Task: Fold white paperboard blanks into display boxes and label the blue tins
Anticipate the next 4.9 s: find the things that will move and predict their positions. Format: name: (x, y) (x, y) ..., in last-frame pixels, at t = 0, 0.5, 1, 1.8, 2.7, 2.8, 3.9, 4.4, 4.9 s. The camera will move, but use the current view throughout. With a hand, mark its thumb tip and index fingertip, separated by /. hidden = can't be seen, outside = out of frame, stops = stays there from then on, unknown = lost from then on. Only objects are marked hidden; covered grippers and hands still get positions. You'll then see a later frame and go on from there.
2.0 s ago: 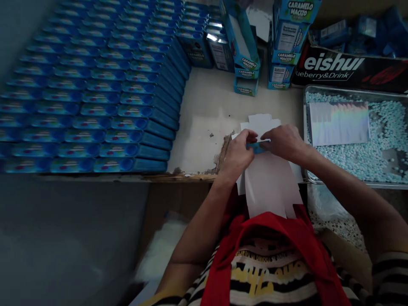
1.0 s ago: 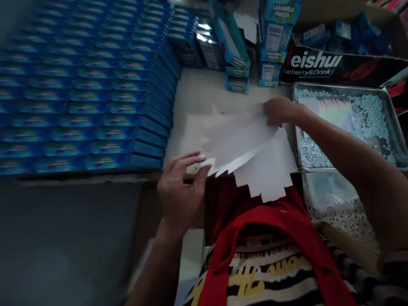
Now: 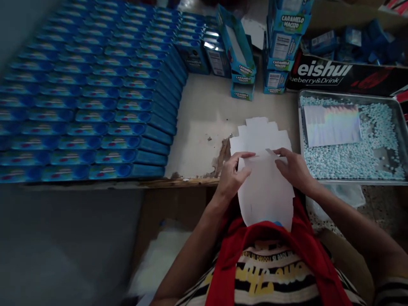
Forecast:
white and teal paperboard display box: (266, 189) (268, 183) (270, 182) (268, 184) (264, 153) (264, 153) (262, 155) (263, 145) (262, 152)
left hand: (248, 168)/(254, 157) (251, 153)/(257, 154) (254, 148)/(254, 150) (248, 156)/(253, 147) (266, 168)/(258, 170) (267, 167)/(259, 169) (255, 168)/(257, 170) (254, 135)/(263, 137) (253, 151)/(250, 153)
right hand: (277, 160)/(271, 154) (273, 153)/(270, 153) (277, 159)/(274, 139) (260, 154)/(258, 152) (286, 174)/(278, 169) (287, 179)/(279, 174) (272, 176)/(270, 168) (274, 160)/(267, 158) (273, 161)/(270, 160)

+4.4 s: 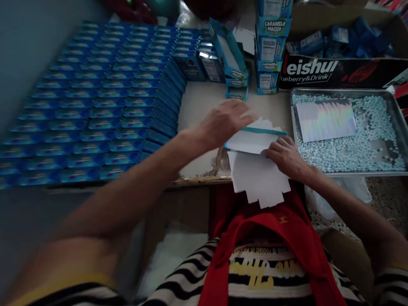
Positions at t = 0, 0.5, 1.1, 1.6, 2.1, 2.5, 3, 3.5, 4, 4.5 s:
white and teal paperboard display box: (255, 140) (255, 148) (255, 149) (255, 152) (200, 44) (187, 91) (194, 117) (194, 124) (179, 138) (173, 127)
teal display box: (228, 51) (228, 51) (228, 51) (228, 51) (228, 51) (228, 51) (228, 51) (217, 40) (201, 110) (216, 121)
teal display box: (237, 82) (237, 82) (237, 82) (237, 82) (237, 82) (237, 82) (237, 82) (237, 82) (237, 82) (235, 67)
left hand: (244, 131)/(254, 132) (247, 148)/(245, 151) (252, 163)/(248, 161) (251, 164)/(248, 165) (194, 76)/(191, 73) (197, 110)/(195, 106) (213, 139)/(205, 128) (211, 147)/(215, 143) (187, 160)/(192, 150) (192, 104)/(195, 105)
right hand: (267, 154)/(260, 154) (266, 156)/(264, 155) (261, 162)/(266, 162) (264, 166)/(265, 161) (269, 141)/(269, 143) (274, 157)/(274, 158) (269, 147)/(275, 151) (224, 68)/(228, 76) (204, 121)/(207, 126) (234, 80)/(232, 89)

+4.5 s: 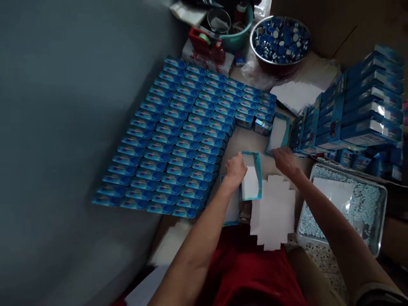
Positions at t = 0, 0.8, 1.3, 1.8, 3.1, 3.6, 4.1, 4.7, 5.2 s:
teal display box: (251, 176) (242, 153) stops
teal display box: (279, 134) (269, 174) (269, 178) hidden (273, 197) stops
teal display box: (271, 152) (271, 152) (271, 152) (279, 137) (272, 134) (272, 134) (266, 150) stops
left hand: (239, 162)/(239, 157) (265, 193)/(266, 188) (265, 191)/(264, 190) unknown
right hand: (277, 156)/(271, 155) (279, 187)/(275, 183) (273, 186)/(272, 185) (271, 161)/(270, 156) (265, 146)/(267, 143) (262, 129)/(267, 109) (259, 126)/(268, 108) (253, 128)/(264, 109) (260, 128)/(271, 103)

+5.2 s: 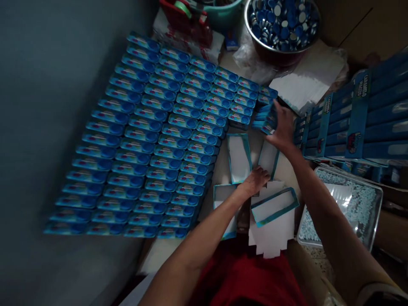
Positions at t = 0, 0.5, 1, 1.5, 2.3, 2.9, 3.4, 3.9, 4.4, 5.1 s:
white and teal paperboard display box: (226, 211) (226, 211) (226, 211) (226, 211) (226, 211) (226, 211) (218, 210) (210, 224) (210, 224) (223, 215)
teal display box: (239, 157) (239, 157) (239, 152) (242, 159) (240, 170) (245, 143) (240, 141) stops
teal display box: (268, 158) (266, 163) (265, 167) stops
bunch of blue tins: (264, 117) (272, 148) (274, 143) stops
bunch of blue tins: (241, 112) (241, 112) (241, 112) (240, 114) (240, 150) (240, 115) stops
bunch of blue tins: hidden hidden hidden hidden hidden hidden (198, 207) (198, 207) (194, 207) (271, 171)
left hand: (265, 180)/(266, 181) (264, 178)/(265, 180) (254, 179)/(253, 171) (240, 185)/(242, 189) (241, 185)/(244, 186) (247, 161)/(251, 163) (230, 233)/(235, 227) (170, 221)/(172, 211) (163, 229)/(166, 224) (218, 219)/(206, 214)
right hand: (260, 131)/(273, 102) (269, 156)/(275, 132) (238, 129)/(249, 96) (237, 126)/(233, 95) (242, 160)/(234, 135) (260, 95)/(271, 74) (211, 192)/(201, 174) (176, 242)/(191, 210) (171, 232)/(167, 206) (266, 183)/(268, 170)

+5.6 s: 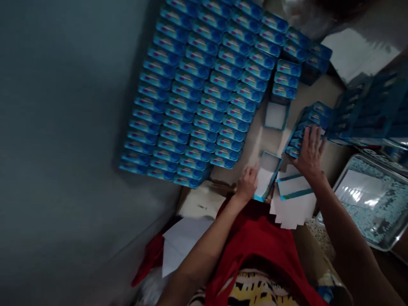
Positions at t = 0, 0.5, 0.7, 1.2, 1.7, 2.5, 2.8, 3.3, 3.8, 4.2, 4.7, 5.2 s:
white and teal paperboard display box: (266, 176) (263, 174) (263, 174) (263, 174) (263, 174) (263, 174) (266, 174) (267, 177) (259, 180) (258, 181) (258, 179) (250, 176)
bunch of blue tins: (226, 150) (226, 150) (231, 153) (225, 158) (277, 123) (276, 117) (275, 113) stops
bunch of blue tins: (237, 121) (237, 121) (237, 121) (237, 121) (237, 121) (237, 121) (237, 121) (237, 121) (237, 121) (234, 125) (239, 138) (254, 159)
left hand: (257, 175)/(259, 163) (220, 158)/(223, 143) (222, 161)/(225, 147) (222, 200)/(224, 197) (264, 144)/(258, 137) (264, 147)/(258, 140) (268, 155)/(260, 148) (254, 182)/(254, 175) (252, 178)/(250, 169) (232, 182)/(230, 174) (247, 176)/(249, 167) (239, 171)/(242, 162)
right hand: (293, 150)/(309, 129) (221, 172)/(228, 144) (229, 162)/(226, 144) (217, 170)/(216, 143) (269, 134)/(271, 115) (268, 129)/(267, 101) (265, 128)/(266, 97) (254, 124)/(262, 95) (247, 149)/(256, 122) (228, 142)/(238, 118) (233, 155)/(243, 116) (252, 173)/(256, 141)

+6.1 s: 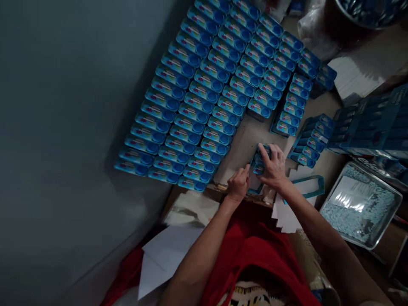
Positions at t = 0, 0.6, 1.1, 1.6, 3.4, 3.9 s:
white and teal paperboard display box: (257, 178) (259, 176) (259, 176) (258, 180) (270, 186) (270, 186)
teal display box: (305, 188) (305, 188) (305, 188) (305, 188) (245, 159) (241, 157)
bunch of blue tins: (265, 100) (265, 100) (261, 100) (259, 205) (267, 192) (267, 192)
left hand: (246, 171)/(248, 163) (244, 179)/(241, 170) (238, 186)/(239, 179) (238, 205)/(240, 195) (248, 205)/(246, 197) (234, 182)/(242, 176)
right hand: (257, 169)/(260, 143) (248, 111)/(260, 85) (253, 105)/(262, 73) (256, 218)/(252, 203) (247, 190)/(243, 188) (260, 83)/(281, 55)

